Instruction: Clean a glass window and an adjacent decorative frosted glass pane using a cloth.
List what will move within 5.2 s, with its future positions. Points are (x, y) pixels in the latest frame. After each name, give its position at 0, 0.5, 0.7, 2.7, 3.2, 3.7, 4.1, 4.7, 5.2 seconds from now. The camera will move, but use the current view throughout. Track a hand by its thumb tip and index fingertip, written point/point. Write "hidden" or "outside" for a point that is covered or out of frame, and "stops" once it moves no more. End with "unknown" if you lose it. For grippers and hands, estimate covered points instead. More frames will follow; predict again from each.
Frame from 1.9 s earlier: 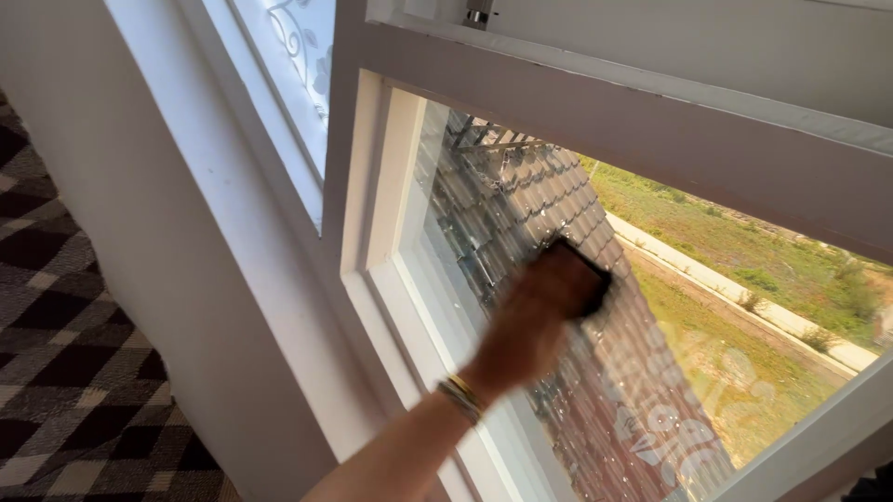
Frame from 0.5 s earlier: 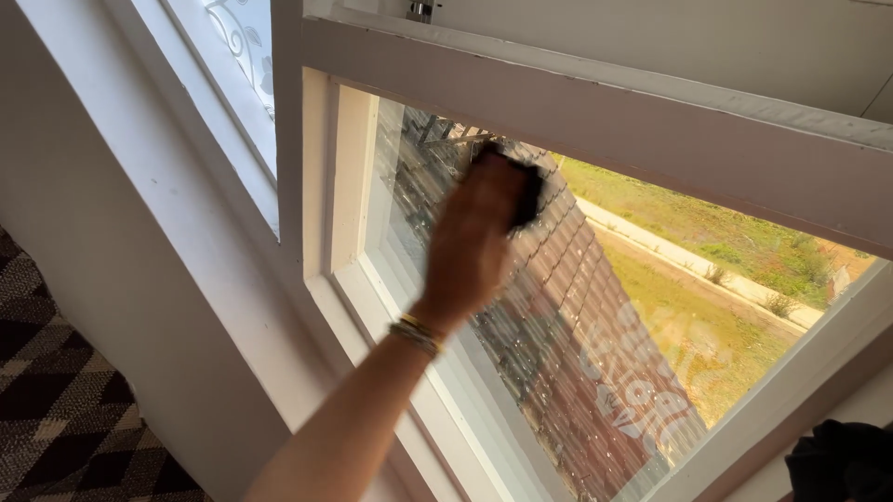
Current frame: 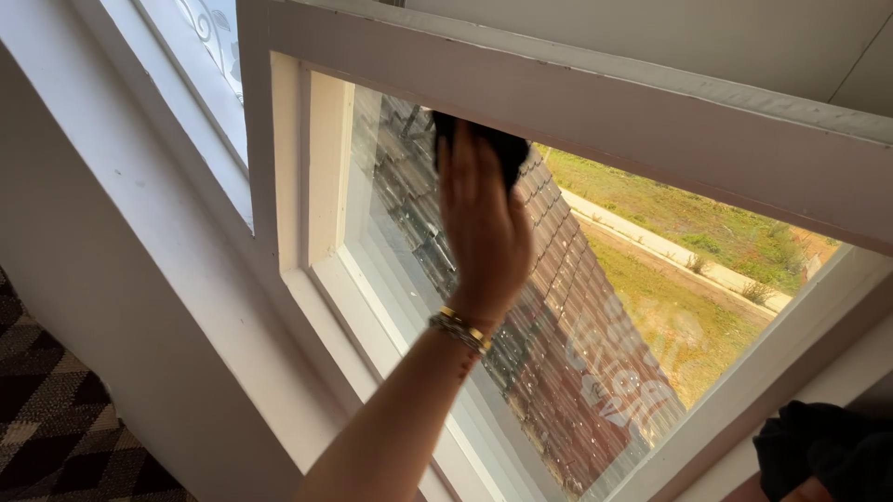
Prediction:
small black cloth: (484, 148) (717, 227) (769, 253) (495, 277) (420, 285) (524, 413) (542, 462) (571, 500) (590, 492)
dark navy-black cloth: hidden (862, 439) (881, 451) hidden hidden hidden outside outside outside
left hand: (507, 177)/(479, 123) (711, 279)/(743, 220) (760, 297)/(804, 254) (507, 308)/(501, 263) (441, 293)/(406, 268) (553, 423)/(506, 394) (579, 484)/(536, 447) outside/(564, 489) outside/(594, 492)

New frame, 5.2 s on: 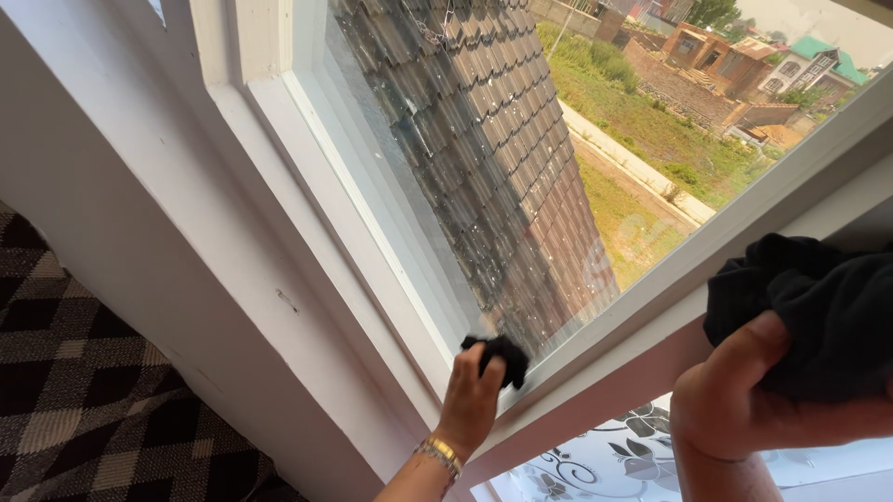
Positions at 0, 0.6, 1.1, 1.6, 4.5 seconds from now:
small black cloth: (498, 358) (475, 331) (417, 294) (517, 279) (488, 37)
dark navy-black cloth: (809, 314) (814, 317) (807, 321) (805, 354) hidden
left hand: (494, 375)/(502, 358) (503, 349)/(506, 335) (434, 292)/(427, 280) (517, 281)/(487, 219) (540, 48)/outside
right hand: (781, 332)/(888, 353) (775, 329)/(891, 351) (772, 329)/(892, 357) (759, 361)/(845, 375) unknown

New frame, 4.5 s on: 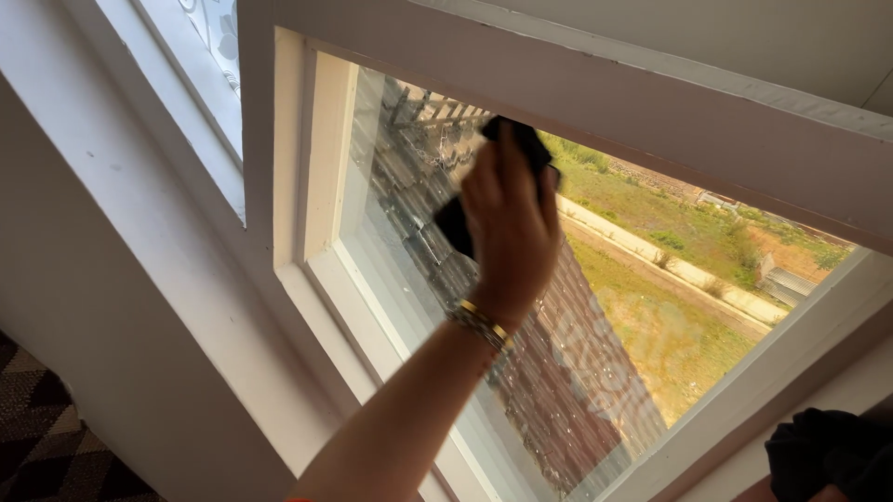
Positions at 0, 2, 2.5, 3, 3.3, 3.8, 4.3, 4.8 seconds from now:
small black cloth: (502, 174) (381, 247) outside (693, 24) stops
dark navy-black cloth: hidden hidden (749, 400) (758, 390) (658, 472) outside outside (326, 253)
left hand: (551, 174)/(517, 123) (378, 227)/(348, 204) (736, 18)/outside (749, 160)/(735, 81) outside/(636, 452) outside outside (315, 226)/(274, 220)

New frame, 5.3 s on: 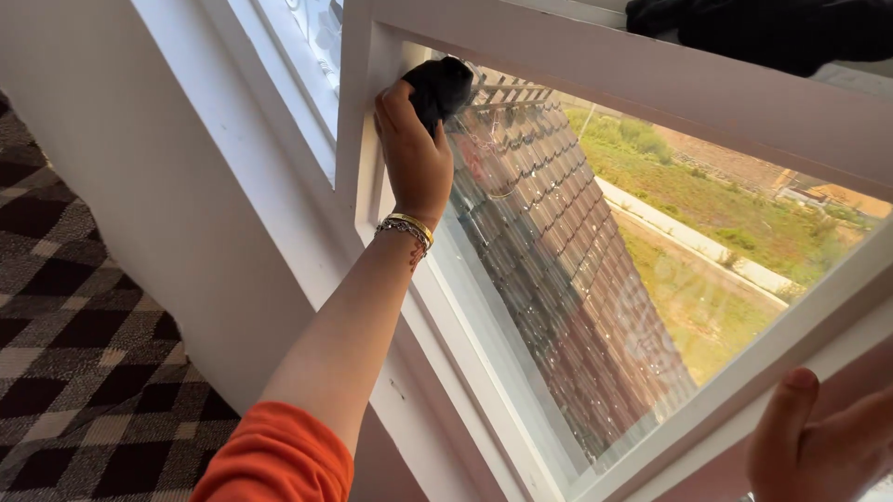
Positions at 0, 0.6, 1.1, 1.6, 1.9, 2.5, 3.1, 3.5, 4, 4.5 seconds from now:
dark navy-black cloth: (440, 91) (566, 134) (471, 105) (503, 160) (534, 204) (585, 369) (625, 441) (518, 315) (404, 68) (392, 142)
left hand: (437, 119)/(409, 81) (572, 143)/(557, 128) (487, 119)/(467, 101) (508, 187)/(510, 174) (551, 226)/(536, 204) (557, 343)/(556, 330) (418, 223)/(374, 183) (352, 140)/(307, 119) (362, 113)/(311, 84) (358, 87)/(327, 73)

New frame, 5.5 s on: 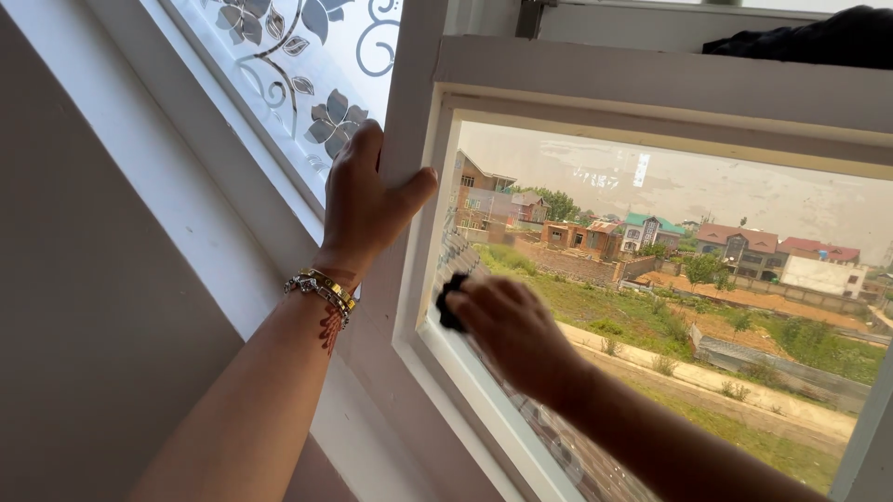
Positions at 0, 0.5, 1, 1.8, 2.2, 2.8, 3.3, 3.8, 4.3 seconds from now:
dark navy-black cloth: (456, 303) (464, 347) (508, 390) (515, 337) (622, 482) (620, 448) (603, 341) (525, 147) outside
left hand: (426, 173)/(392, 161) (425, 170)/(389, 158) (426, 176)/(392, 161) (426, 172)/(386, 162) (424, 174)/(386, 164) (428, 179)/(391, 171) (435, 182)/(396, 175) (443, 182)/(408, 172) (445, 178)/(410, 170)
right hand: (474, 314)/(456, 285) (482, 383)/(459, 350) (516, 420)/(499, 387) (523, 376)/(512, 340) outside/(610, 464) (636, 469)/(622, 425) (616, 362)/(619, 322) (509, 171)/(505, 155) (872, 223)/(891, 202)

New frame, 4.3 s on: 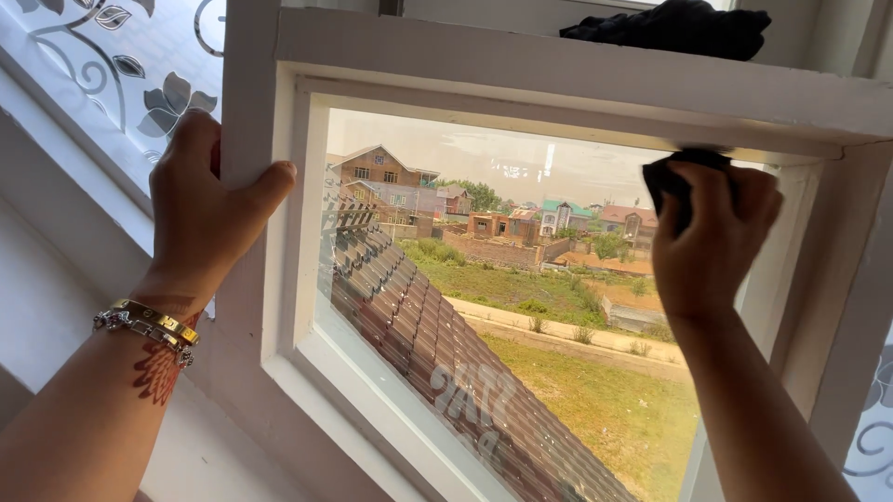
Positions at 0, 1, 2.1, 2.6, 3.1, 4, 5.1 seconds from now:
dark navy-black cloth: (685, 184) (683, 197) (591, 354) (708, 202) (632, 447) (745, 269) outside
right hand: (657, 196)/(667, 179) (643, 192)/(670, 179) (600, 387)/(598, 367) (693, 237)/(707, 210) (619, 447)/(640, 408) (807, 362)/outside (829, 377)/outside

